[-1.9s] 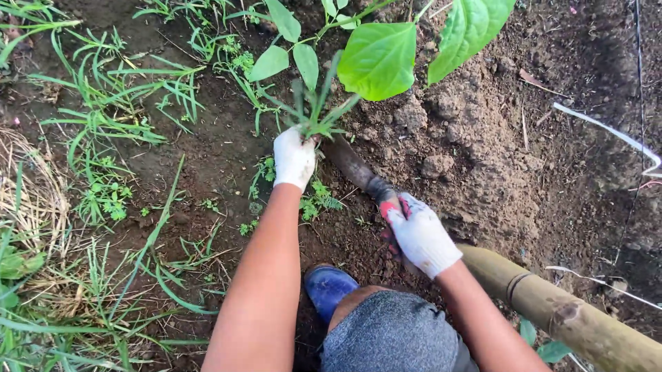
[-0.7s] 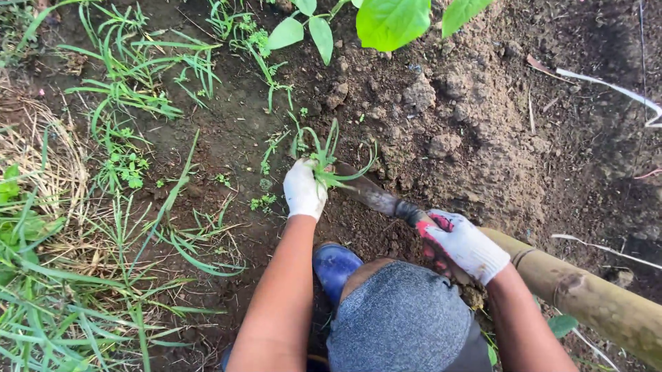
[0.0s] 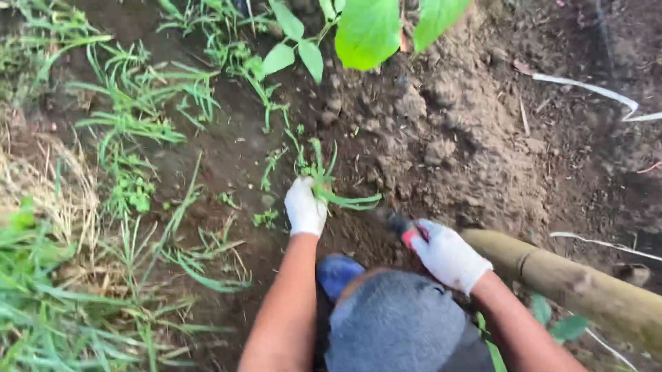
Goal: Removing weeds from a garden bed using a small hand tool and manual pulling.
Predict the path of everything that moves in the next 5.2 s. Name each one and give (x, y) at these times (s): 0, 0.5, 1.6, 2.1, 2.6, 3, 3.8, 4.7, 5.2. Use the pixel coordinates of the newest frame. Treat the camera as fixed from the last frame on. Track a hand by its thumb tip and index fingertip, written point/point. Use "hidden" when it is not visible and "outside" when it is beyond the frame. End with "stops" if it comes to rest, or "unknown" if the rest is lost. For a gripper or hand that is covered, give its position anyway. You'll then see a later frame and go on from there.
weeding knife with a broad blade: (394, 221) (398, 211) (381, 203) (372, 195) (355, 200) (354, 204) (383, 194) (391, 183) (392, 188)
bunch of long-bladed grassy weeds: (324, 184) (302, 171) (232, 168) (289, 160) (284, 172) (292, 174) (285, 169) (256, 172) (295, 178)
left hand: (301, 159)/(307, 156) (294, 168)/(299, 165) (218, 162)/(224, 161) (298, 181)/(278, 163) (272, 163)/(275, 156) (276, 164)/(274, 154) (270, 158)/(277, 152) (242, 157)/(252, 153) (281, 178)/(281, 169)
right hand: (405, 227)/(410, 227) (416, 230)/(424, 229) (399, 221)/(406, 229) (392, 207)/(394, 215) (373, 216)/(374, 220) (366, 218)/(368, 225) (403, 214)/(404, 219) (413, 201)/(412, 201) (413, 201)/(417, 209)

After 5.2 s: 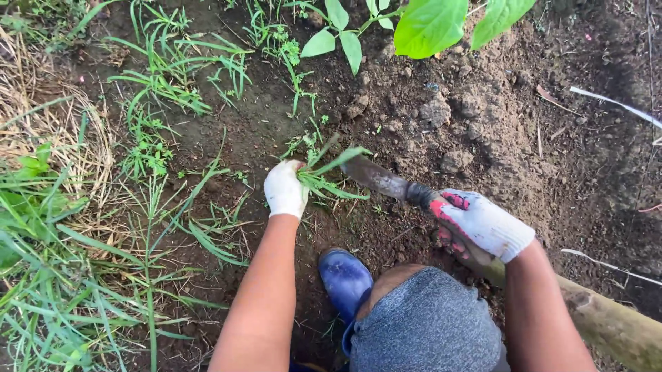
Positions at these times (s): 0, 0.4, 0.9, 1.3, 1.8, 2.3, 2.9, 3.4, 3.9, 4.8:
weeding knife with a broad blade: (412, 192) (369, 199) (364, 179) (352, 187) (366, 175) (355, 179) (375, 178) (352, 197) (387, 198) (313, 250)
bunch of long-bladed grassy weeds: (316, 176) (304, 166) (295, 150) (305, 147) (239, 126) (310, 142) (250, 144) (299, 180) (288, 181) (198, 157)
left hand: (303, 174)/(303, 166) (284, 160)/(291, 155) (279, 158)/(275, 146) (281, 153)/(283, 140) (252, 137)/(252, 133) (293, 144)/(291, 136) (235, 142)/(239, 135) (277, 176)/(279, 163) (284, 184)/(281, 176) (207, 188)/(188, 169)
right hand: (431, 206)/(434, 215) (382, 208)/(383, 217) (381, 195)/(386, 204) (368, 200)/(370, 209) (383, 194)/(382, 199) (368, 194)/(370, 201) (395, 197)/(392, 197) (368, 208)/(372, 215) (407, 215)/(404, 219) (354, 274)/(372, 270)

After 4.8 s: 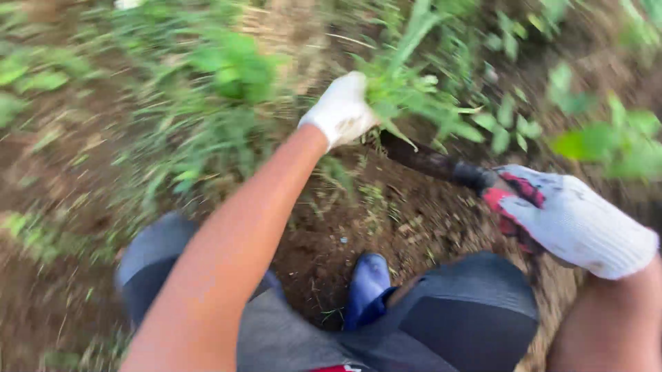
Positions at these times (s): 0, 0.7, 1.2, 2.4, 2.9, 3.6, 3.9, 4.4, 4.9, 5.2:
weeding knife with a broad blade: (460, 173) (219, 200) (270, 188) (474, 310) (473, 297) (476, 290) (477, 291) (474, 283) (456, 269) (437, 255)
bunch of long-bladed grassy weeds: (398, 91) (183, 245) hidden hidden hidden hidden hidden hidden hidden hidden
left hand: (389, 112)/(381, 96) (178, 260)/(156, 261) (169, 184)/(172, 173) (424, 236)/(423, 231) (403, 207)/(404, 196) (401, 193)/(400, 188) (404, 192)/(414, 194) (391, 180)/(396, 174) (367, 170)/(371, 167) (374, 200)/(370, 185)
right hand: (487, 195)/(493, 203) (246, 202)/(257, 193) (306, 201)/(298, 171) (480, 340)/(472, 347) (482, 325)/(472, 330) (486, 320)/(477, 316) (487, 312)/(477, 313) (484, 309)/(474, 315) (467, 293)/(462, 308) (453, 277)/(447, 286)

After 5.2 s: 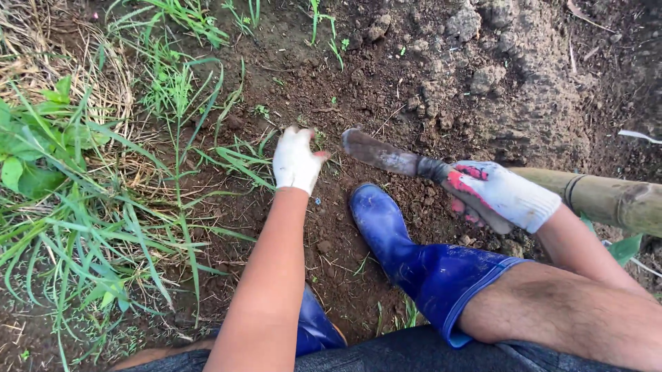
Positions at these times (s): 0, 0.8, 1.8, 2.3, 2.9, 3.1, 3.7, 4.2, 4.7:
weeding knife with a broad blade: (421, 166) (393, 160) (383, 154) (363, 154) (368, 105) (338, 107) (319, 127) (412, 75) (417, 60)
small bunch of weed sprigs: (317, 138) (305, 143) (297, 142) (291, 139) (243, 108) (244, 110) (238, 113) (294, 72) (338, 21)
left hand: (325, 150)/(311, 136) (302, 151)/(304, 140) (310, 160)/(292, 130) (285, 149)/(286, 138) (243, 119)/(233, 114) (249, 124)/(240, 112) (248, 127)/(244, 120) (294, 91)/(289, 77) (338, 53)/(335, 40)
right hand: (450, 179)/(450, 191) (418, 169)/(418, 178) (405, 164)/(411, 174) (383, 163)/(388, 173) (390, 113)/(400, 126) (357, 114)/(368, 125) (342, 133)/(349, 142) (436, 81)/(446, 96) (440, 72)/(440, 85)

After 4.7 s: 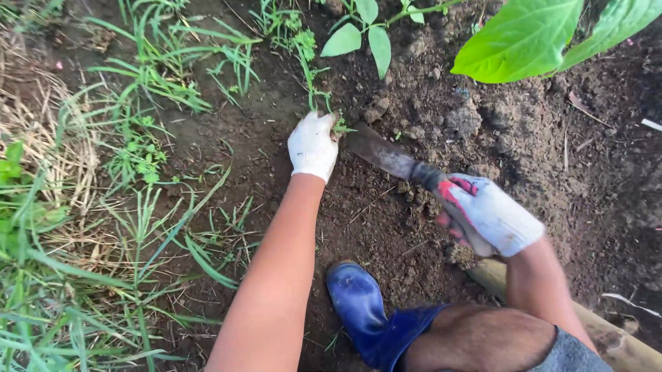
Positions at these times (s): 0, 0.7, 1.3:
weeding knife with a broad blade: (416, 172) (419, 153) (407, 136)
small bunch of weed sprigs: (338, 126) (292, 127) (333, 96)
left hand: (335, 135)/(333, 122) (287, 131)/(285, 121) (331, 105)/(327, 86)
right hand: (438, 192)/(437, 201) (445, 174)/(445, 185) (427, 153)/(429, 166)

